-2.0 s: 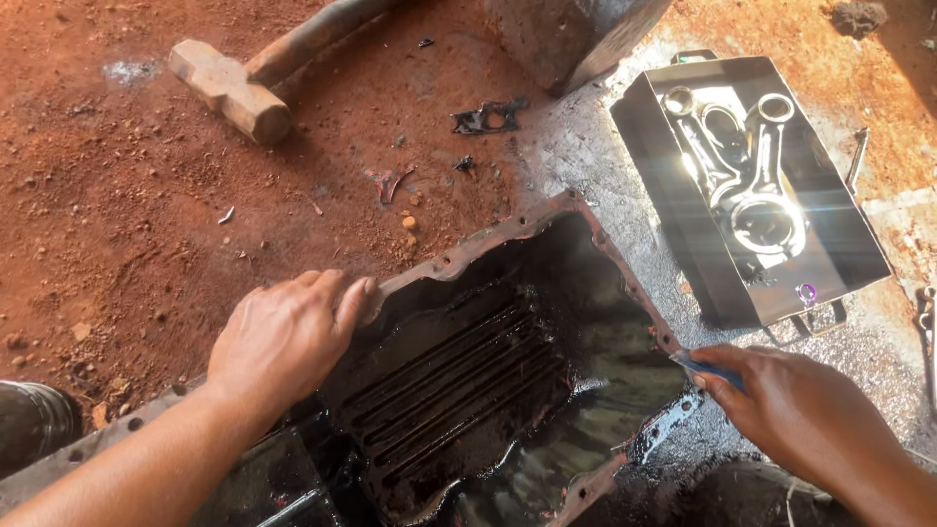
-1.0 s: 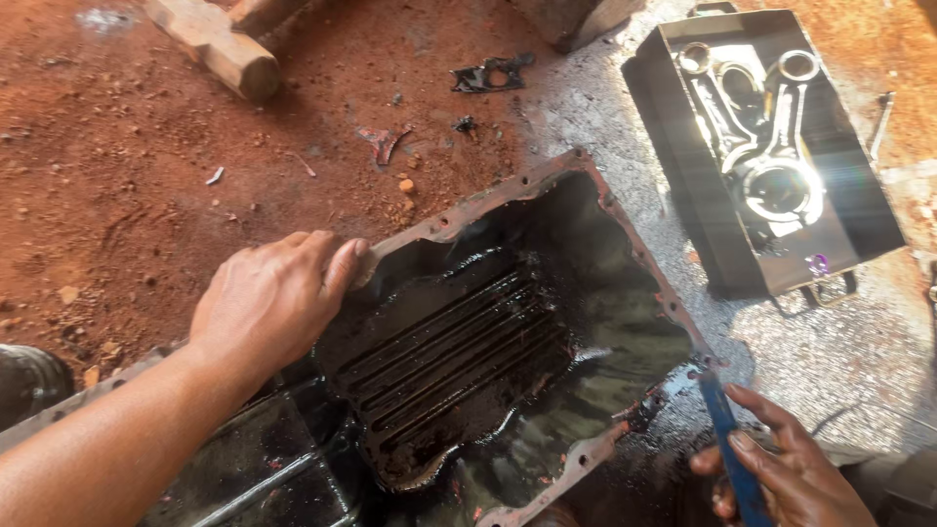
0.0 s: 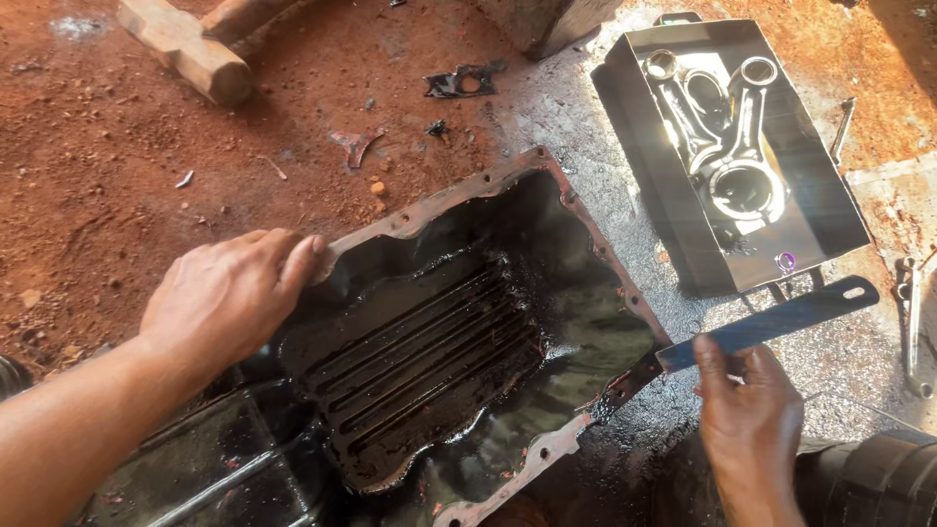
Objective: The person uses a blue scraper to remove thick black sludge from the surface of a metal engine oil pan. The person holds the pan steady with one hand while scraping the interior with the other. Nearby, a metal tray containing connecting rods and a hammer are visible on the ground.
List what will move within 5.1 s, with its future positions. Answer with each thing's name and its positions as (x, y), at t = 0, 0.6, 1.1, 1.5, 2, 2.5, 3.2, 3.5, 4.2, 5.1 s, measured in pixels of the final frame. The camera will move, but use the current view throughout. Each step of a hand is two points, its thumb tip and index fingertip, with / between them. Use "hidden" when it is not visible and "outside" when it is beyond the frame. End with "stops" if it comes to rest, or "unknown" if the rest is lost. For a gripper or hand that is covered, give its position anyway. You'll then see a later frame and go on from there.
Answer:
blue flat metal scraper: (767, 324) (795, 331) (769, 327) (762, 344) (759, 345) (757, 346) (757, 361) (768, 351) (665, 427) (714, 364)
right hand: (700, 352)/(706, 362) (686, 353)/(686, 362) (659, 353)/(669, 384) (668, 391)/(659, 359) (668, 386)/(665, 361) (664, 398)/(666, 371) (659, 399)/(660, 382) (659, 378)/(664, 389) (584, 443)/(607, 458) (627, 388)/(631, 410)

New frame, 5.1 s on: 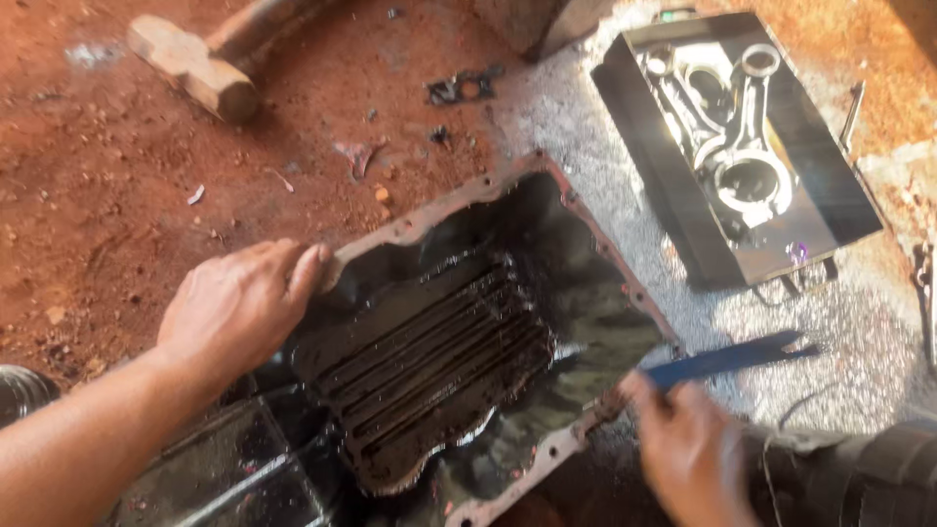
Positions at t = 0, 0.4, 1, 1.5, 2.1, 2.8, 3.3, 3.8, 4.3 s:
blue flat metal scraper: (722, 360) (776, 347) (819, 384) (824, 365) (812, 350) (816, 379) (693, 434) (688, 443) (708, 418)
left hand: (319, 254)/(304, 265) (318, 262)/(298, 274) (321, 260)/(295, 292) (321, 265)/(291, 295) (321, 266)/(291, 292) (324, 267)/(296, 287) (317, 270)/(300, 288) (318, 266)/(297, 280) (315, 264)/(295, 281)
right hand: (635, 387)/(641, 409) (678, 369)/(688, 384) (713, 380)/(716, 387) (737, 360)/(736, 363) (739, 359)/(738, 363) (732, 361)/(749, 348) (678, 387)/(677, 374) (679, 390)/(680, 369) (687, 379)/(687, 360)

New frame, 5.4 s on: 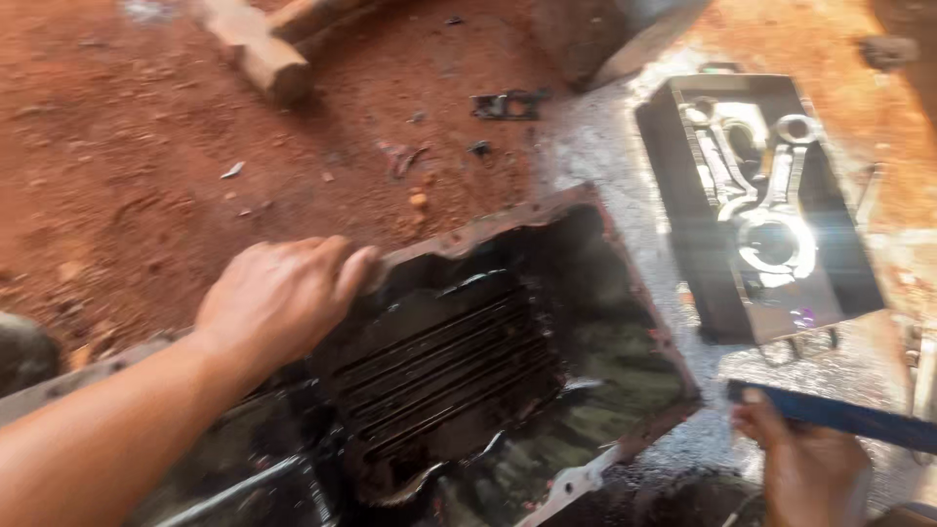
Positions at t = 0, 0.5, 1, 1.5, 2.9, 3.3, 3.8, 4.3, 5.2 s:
blue flat metal scraper: (837, 414) (801, 444) (802, 341) (772, 333) (765, 341) (759, 339) (729, 324) (728, 287) (722, 267)
left hand: (367, 258)/(330, 279) (371, 262)/(333, 280) (368, 261)/(331, 285) (371, 258)/(339, 284) (359, 266)/(323, 292) (352, 251)/(313, 282) (362, 250)/(330, 274) (366, 255)/(332, 275) (379, 264)/(353, 271)
right hand: (754, 404)/(750, 409) (770, 421)/(760, 409) (767, 351)/(760, 338) (706, 349)/(706, 349) (710, 375)/(701, 365) (714, 366)/(708, 358) (670, 343)/(663, 335) (690, 333)/(693, 332) (686, 313)/(684, 311)

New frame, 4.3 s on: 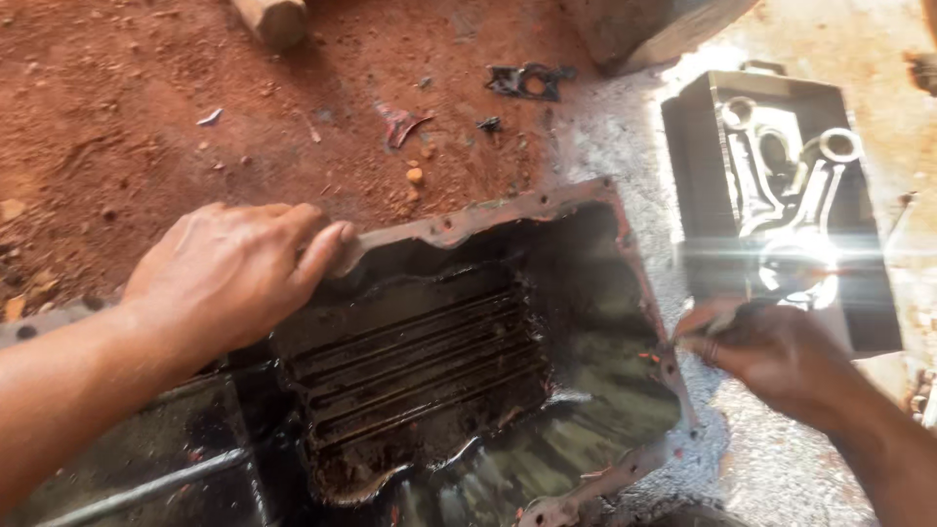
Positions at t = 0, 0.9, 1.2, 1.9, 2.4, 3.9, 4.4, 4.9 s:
blue flat metal scraper: (747, 310) (744, 289) (745, 286) (825, 351) (777, 321) (739, 309) (739, 340) (732, 294)
left hand: (341, 235)/(304, 252) (355, 246)/(328, 251) (350, 249)/(313, 251) (358, 237)/(321, 244) (344, 235)/(309, 246) (344, 248)/(309, 251) (334, 230)/(306, 240) (341, 241)/(311, 250)
right hand: (698, 356)/(701, 354) (697, 335)/(694, 332) (689, 325)/(687, 323) (713, 366)/(708, 361) (688, 315)/(679, 321) (669, 319)/(665, 310) (662, 328)/(666, 315) (666, 308)/(663, 297)

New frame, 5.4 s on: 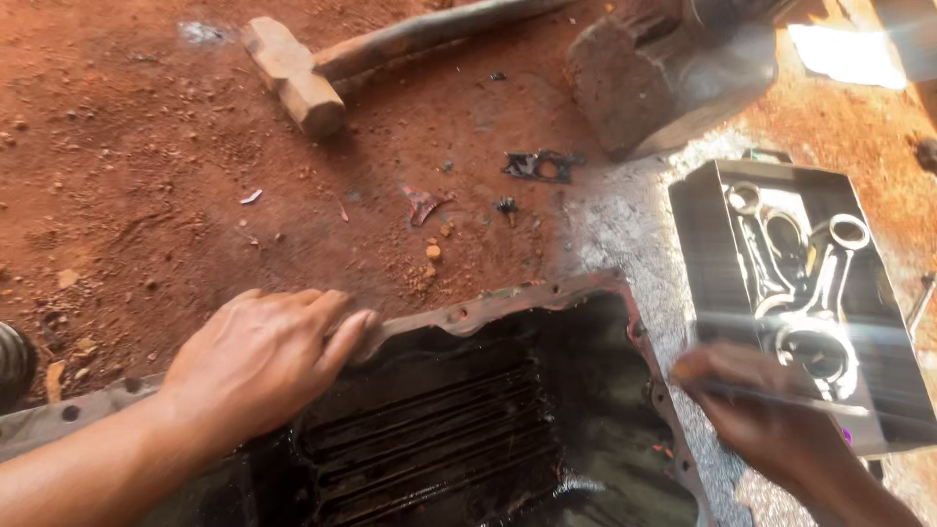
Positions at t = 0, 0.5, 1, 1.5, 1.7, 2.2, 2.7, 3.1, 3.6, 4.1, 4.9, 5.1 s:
blue flat metal scraper: (769, 397) (723, 345) (744, 373) (737, 374) (725, 339) (734, 358) (728, 357) (732, 349) (760, 402) (680, 486) (613, 451) (722, 406)
left hand: (364, 321)/(335, 324) (361, 320)/(331, 325) (371, 323)/(339, 330) (365, 323)/(341, 319) (369, 323)/(342, 329) (371, 322)/(342, 323) (371, 318)/(345, 318) (376, 318)/(347, 319) (382, 325)/(351, 327) (535, 432)/(510, 356) (605, 460)/(579, 449) (540, 418)/(517, 355)
right hand: (659, 378)/(659, 370) (661, 346)/(656, 337) (653, 355)/(651, 345) (658, 350)/(652, 335) (661, 343)/(656, 336) (654, 350)/(654, 339) (649, 337)/(651, 331) (661, 344)/(656, 335) (684, 407)/(689, 398) (671, 504)/(669, 485) (617, 490)/(601, 434) (720, 448)/(723, 398)

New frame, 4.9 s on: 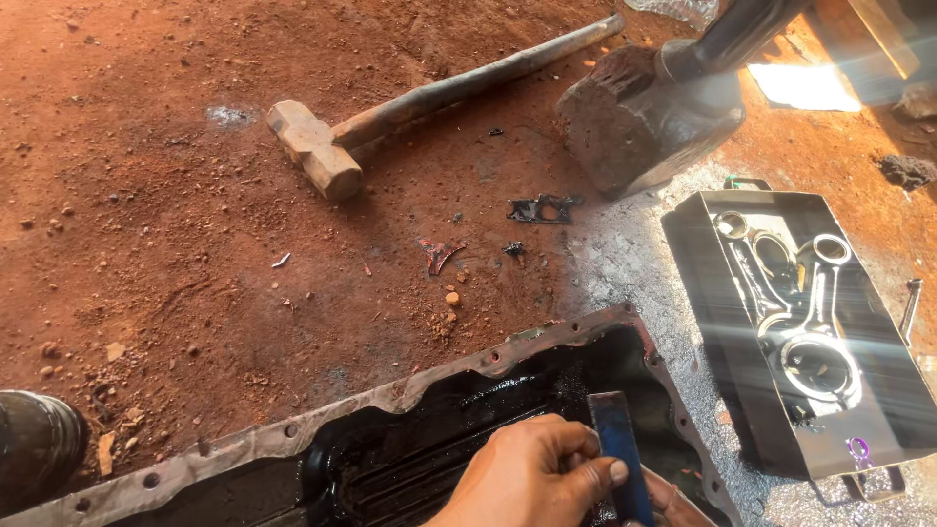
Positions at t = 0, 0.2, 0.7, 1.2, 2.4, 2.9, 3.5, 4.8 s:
blue flat metal scraper: (624, 468) (719, 417) (712, 424) (681, 396) (675, 400) (663, 370) (679, 376) (694, 362)
left hand: (620, 474)/(594, 467) (558, 441)/(530, 384) (448, 368)/(413, 316) (423, 397)/(408, 374) (427, 390)/(409, 378) (425, 389)/(408, 370) (438, 389)/(420, 375) (437, 398)/(422, 379)
right hand: (631, 509)/(610, 454) (722, 457)/(719, 409) (693, 433)/(688, 378) (667, 394)/(672, 368) (660, 401)/(661, 371) (655, 368)/(658, 349) (668, 378)/(664, 344) (688, 371)/(686, 352)

